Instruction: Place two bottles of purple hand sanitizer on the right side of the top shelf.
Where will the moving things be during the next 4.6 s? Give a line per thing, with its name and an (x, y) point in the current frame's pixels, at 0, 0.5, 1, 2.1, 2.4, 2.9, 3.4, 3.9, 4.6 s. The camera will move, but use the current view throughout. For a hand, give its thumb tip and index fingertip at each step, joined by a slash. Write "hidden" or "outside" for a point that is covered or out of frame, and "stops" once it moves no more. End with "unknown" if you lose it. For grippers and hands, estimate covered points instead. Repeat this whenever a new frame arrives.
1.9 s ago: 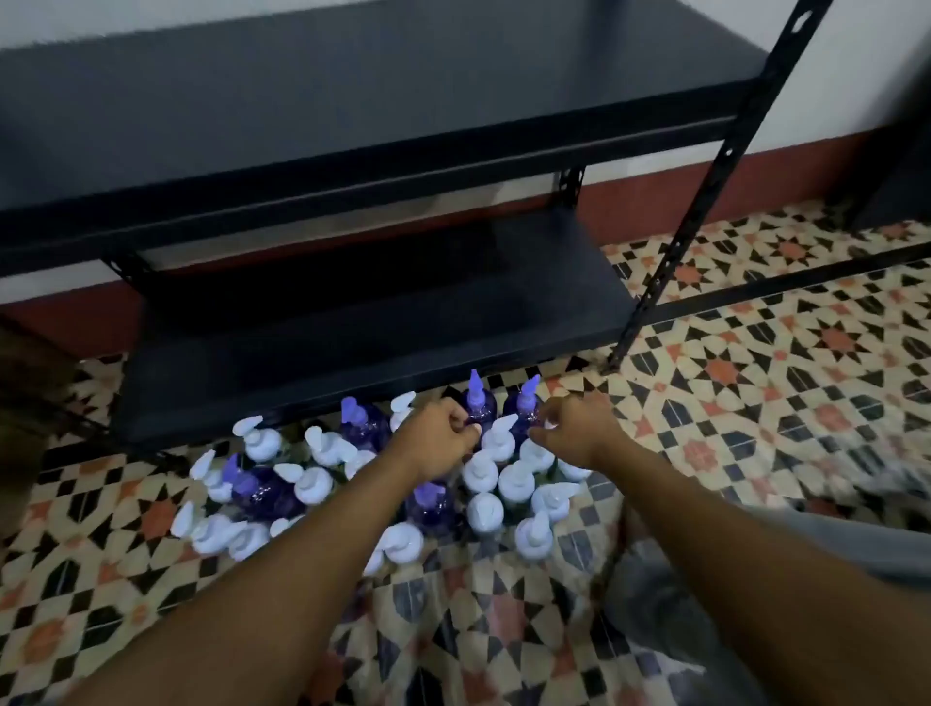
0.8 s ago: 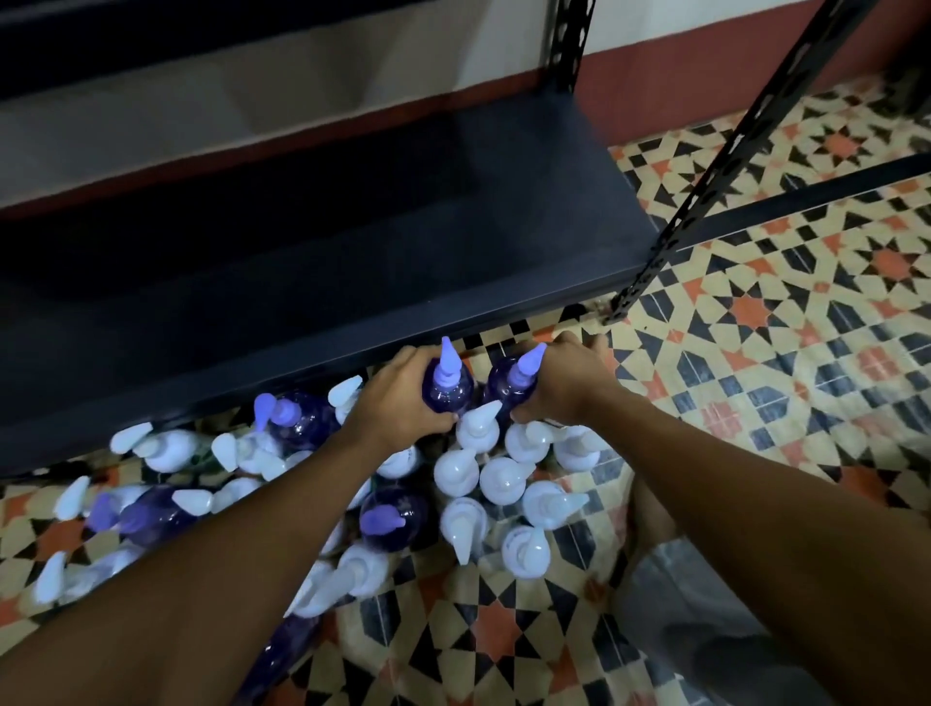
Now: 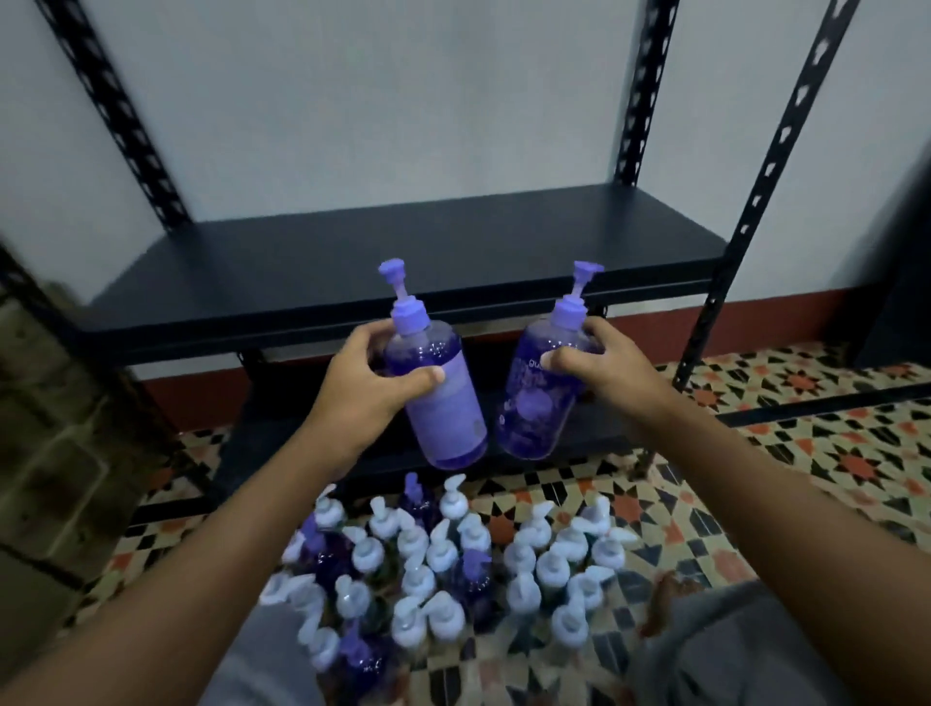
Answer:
purple pump bottle: (435, 386) (343, 383) (345, 385) (445, 386) (460, 358) (499, 261) (555, 172) (573, 192) (574, 200)
purple pump bottle: (543, 383) (444, 398) (436, 406) (533, 399) (554, 368) (593, 276) (647, 184) (646, 200) (624, 173)
left hand: (445, 376)/(413, 327) (313, 339)/(348, 353) (353, 346)/(374, 362) (458, 370)/(482, 377) (472, 352)/(483, 352) (531, 262)/(531, 266) (584, 165)/(567, 177) (596, 181)/(589, 201) (591, 191)/(594, 208)
right hand: (541, 363)/(549, 336) (446, 337)/(425, 361) (422, 370)/(408, 384) (503, 396)/(532, 369) (530, 363)/(541, 340) (557, 288)/(578, 269) (616, 198)/(649, 163) (616, 228)/(657, 195) (594, 202)/(632, 190)

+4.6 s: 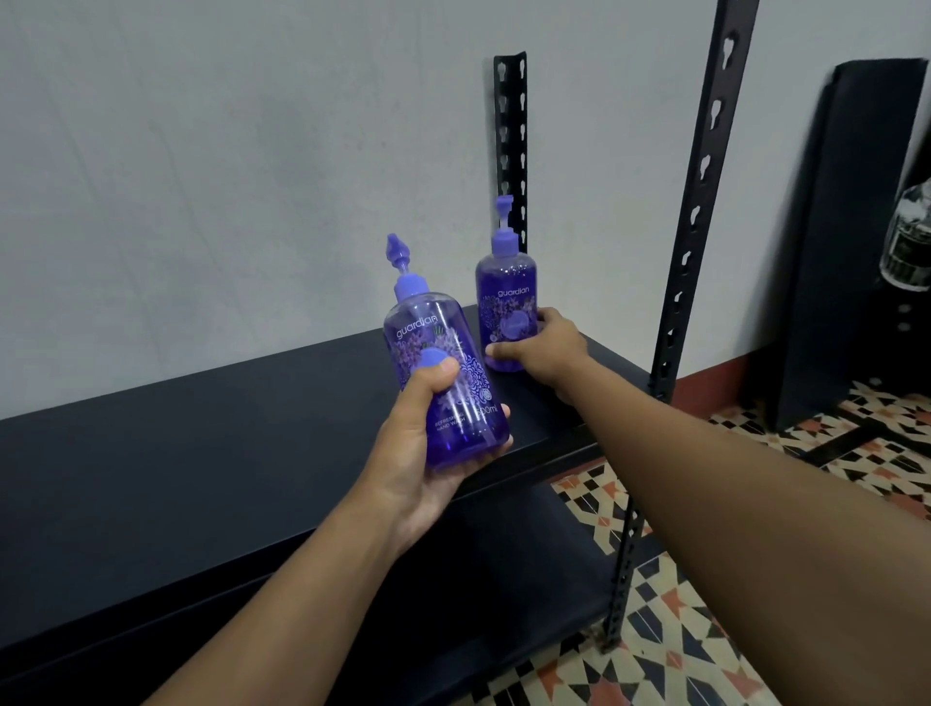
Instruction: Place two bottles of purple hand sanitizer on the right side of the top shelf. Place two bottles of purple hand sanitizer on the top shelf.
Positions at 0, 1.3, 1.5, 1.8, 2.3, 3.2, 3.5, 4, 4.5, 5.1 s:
purple pump bottle: (442, 374) (454, 344) (454, 340) (449, 316) (448, 312) (440, 309) stops
left hand: (461, 367)/(475, 370) (510, 413)/(439, 364) (498, 405)/(434, 377) (477, 360)/(425, 346) (469, 356)/(423, 346) (452, 385)/(416, 375) (355, 608)/(349, 587) outside outside outside
right hand: (477, 348)/(523, 319) (521, 376)/(540, 377) (521, 376)/(539, 375) (519, 375)/(538, 374) (503, 348)/(531, 340) (502, 397)/(519, 391) (443, 579)/(451, 571) outside outside outside

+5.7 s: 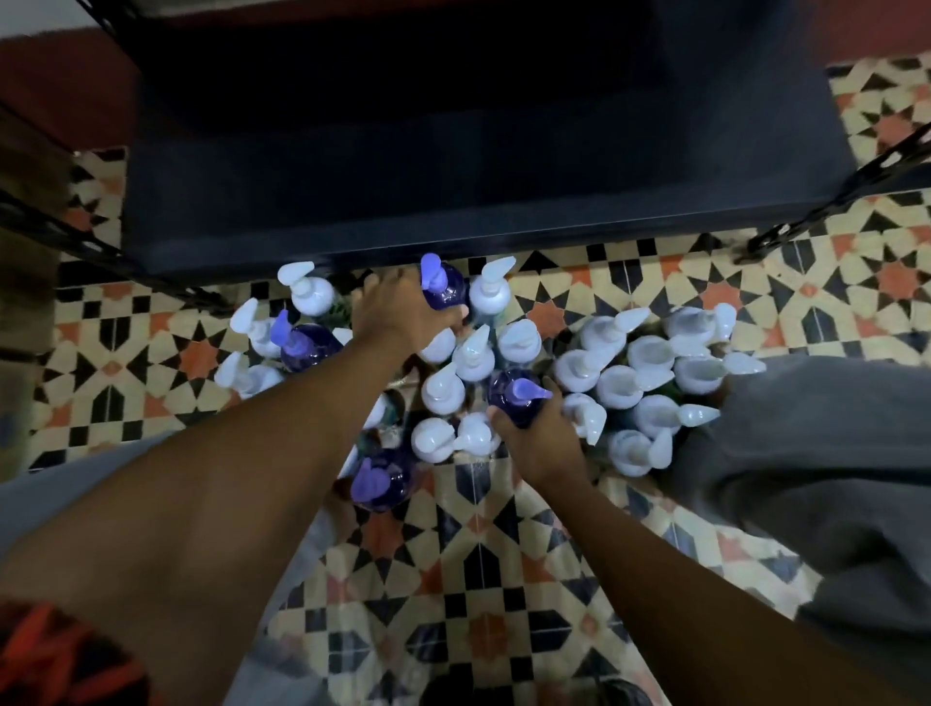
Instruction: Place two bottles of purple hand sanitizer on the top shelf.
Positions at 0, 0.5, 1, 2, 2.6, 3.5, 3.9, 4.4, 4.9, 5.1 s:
purple pump bottle: (442, 285) (447, 283) (442, 268) (381, 175) (431, 191) (447, 99) hidden hidden hidden hidden
purple pump bottle: (516, 396) (511, 393) (522, 390) (784, 171) (871, 170) outside hidden hidden hidden hidden
left hand: (465, 310)/(419, 285) (476, 300)/(421, 285) (465, 287)/(424, 273) unknown

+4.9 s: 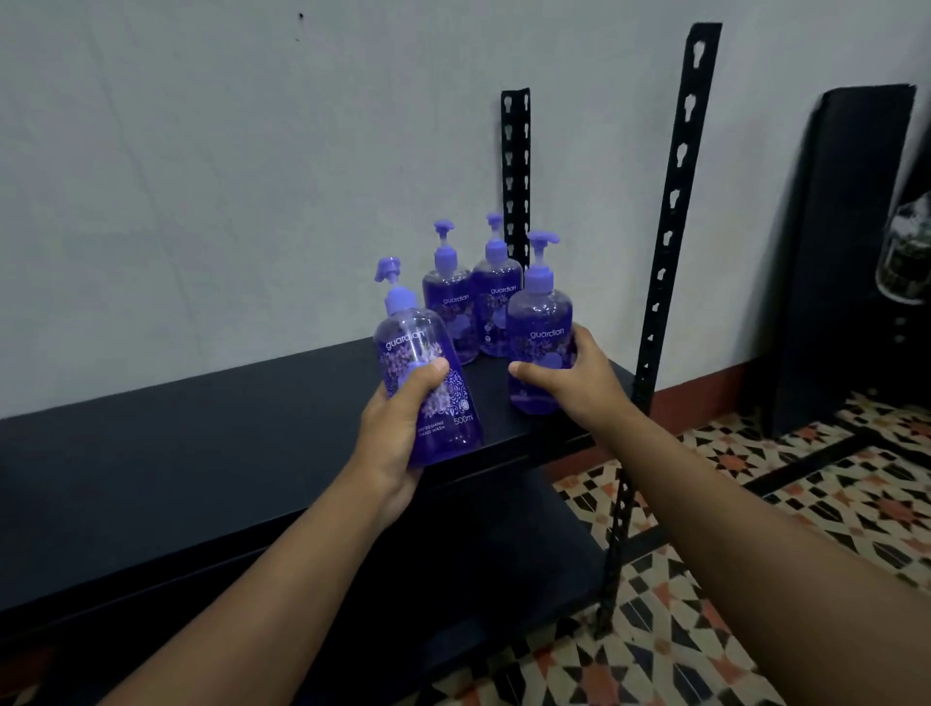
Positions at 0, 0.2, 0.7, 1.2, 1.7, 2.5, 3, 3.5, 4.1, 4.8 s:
purple pump bottle: (426, 381) (426, 389) (430, 391) (430, 392) (457, 366) (467, 340) (460, 325) stops
purple pump bottle: (540, 346) (540, 341) (519, 321) (514, 316) (516, 320) (516, 320) (516, 318) (513, 318) (510, 325) (510, 325)
left hand: (452, 366)/(444, 362) (450, 374)/(442, 369) (452, 372)/(445, 369) (452, 374)/(446, 371) (490, 362)/(466, 351) (494, 383)/(449, 356) (485, 367)/(442, 345) (485, 366)/(441, 348) (380, 540)/(353, 496) outside
right hand: (510, 369)/(543, 329) (507, 397)/(560, 342) (493, 369)/(538, 337) (484, 363)/(528, 337) (514, 383)/(544, 366) (517, 384)/(546, 359) (521, 360)/(545, 346) (519, 360)/(548, 349) (447, 524)/(469, 485) outside

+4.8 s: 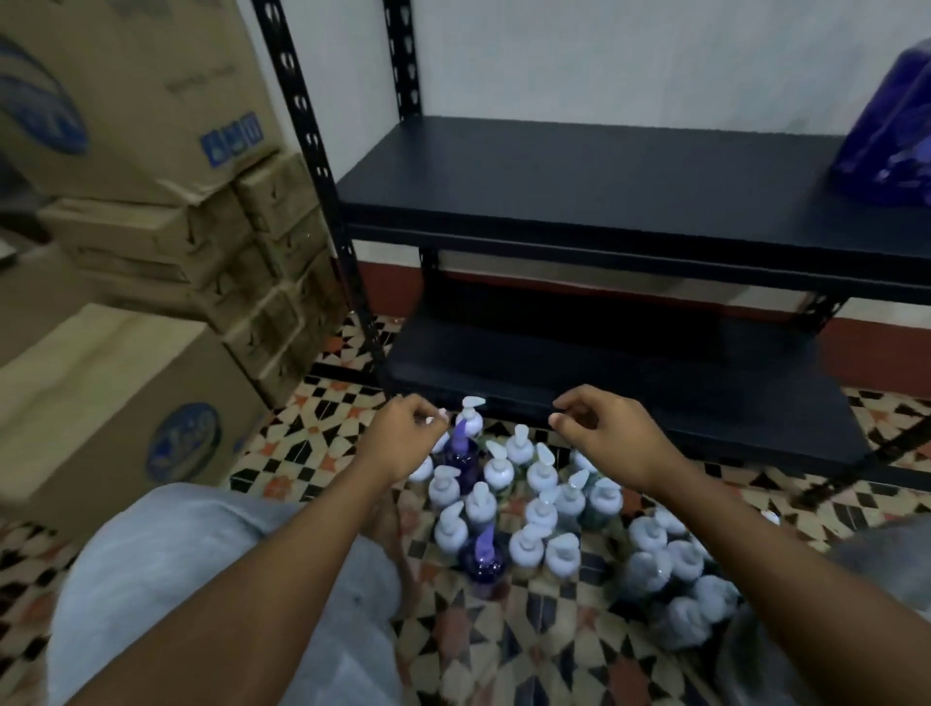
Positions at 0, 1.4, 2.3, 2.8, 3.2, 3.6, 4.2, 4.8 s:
purple pump bottle: (463, 457) (469, 452) (532, 359) (618, 354) (634, 360) (637, 351) (653, 343) (763, 254)
purple pump bottle: (484, 559) (481, 550) (658, 409) (762, 353) (765, 353) (789, 347) (791, 341) outside
left hand: (444, 418)/(439, 426) (480, 467)/(459, 446) (542, 333)/(522, 312) (624, 261)/(648, 307) (671, 308)/(668, 326) (682, 311)/(668, 332) (702, 333)/(667, 316) (813, 226)/(789, 230)
right hand: (551, 416)/(553, 407) (466, 578)/(486, 545) (645, 386)/(672, 350) (770, 289)/(706, 321) (725, 360)/(697, 347) (734, 337)/(740, 328) (720, 349)/(741, 328) (892, 252)/(930, 236)

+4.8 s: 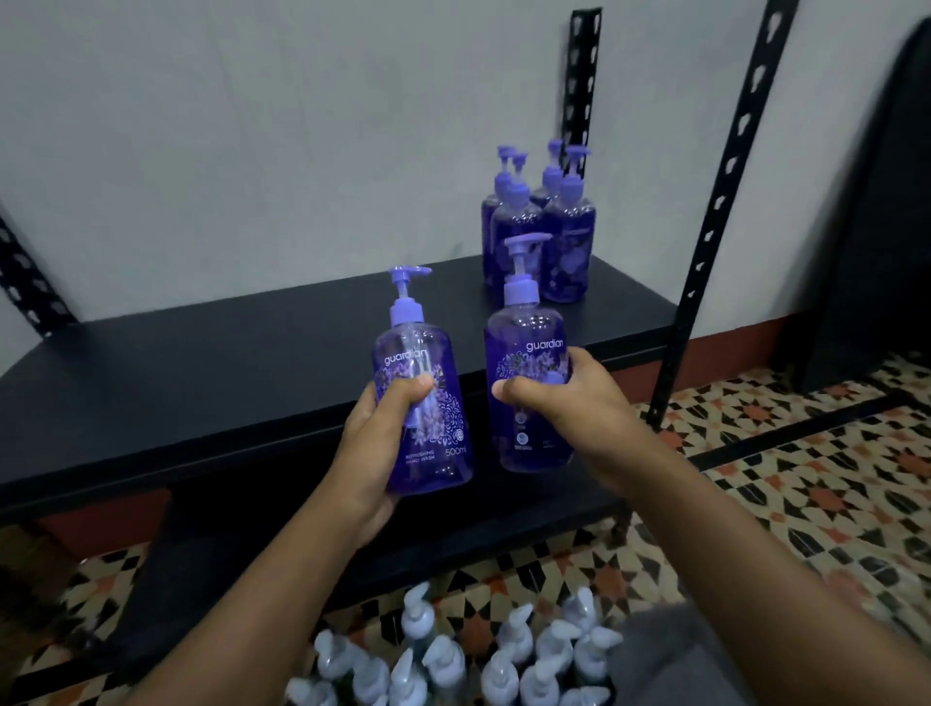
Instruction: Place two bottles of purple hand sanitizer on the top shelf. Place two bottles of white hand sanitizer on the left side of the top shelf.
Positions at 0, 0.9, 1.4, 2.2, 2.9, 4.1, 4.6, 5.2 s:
purple pump bottle: (422, 405) (477, 319) (470, 336) (491, 298) (530, 284) (522, 263) (529, 266) (529, 266)
purple pump bottle: (528, 384) (599, 270) (586, 257) stops
left hand: (432, 383)/(431, 379) (501, 282)/(499, 292) (488, 300)/(490, 310) (525, 271)/(501, 268) (571, 309)/(519, 266) (550, 295)/(516, 283) (511, 383)/(497, 367) (518, 665)/(505, 652)
right hand: (494, 389)/(521, 361) (572, 315)/(616, 279) (562, 300)/(599, 278) (573, 316)/(607, 292) (585, 316)/(614, 291) (584, 316)/(612, 293) (561, 377)/(572, 364) (559, 694)/outside

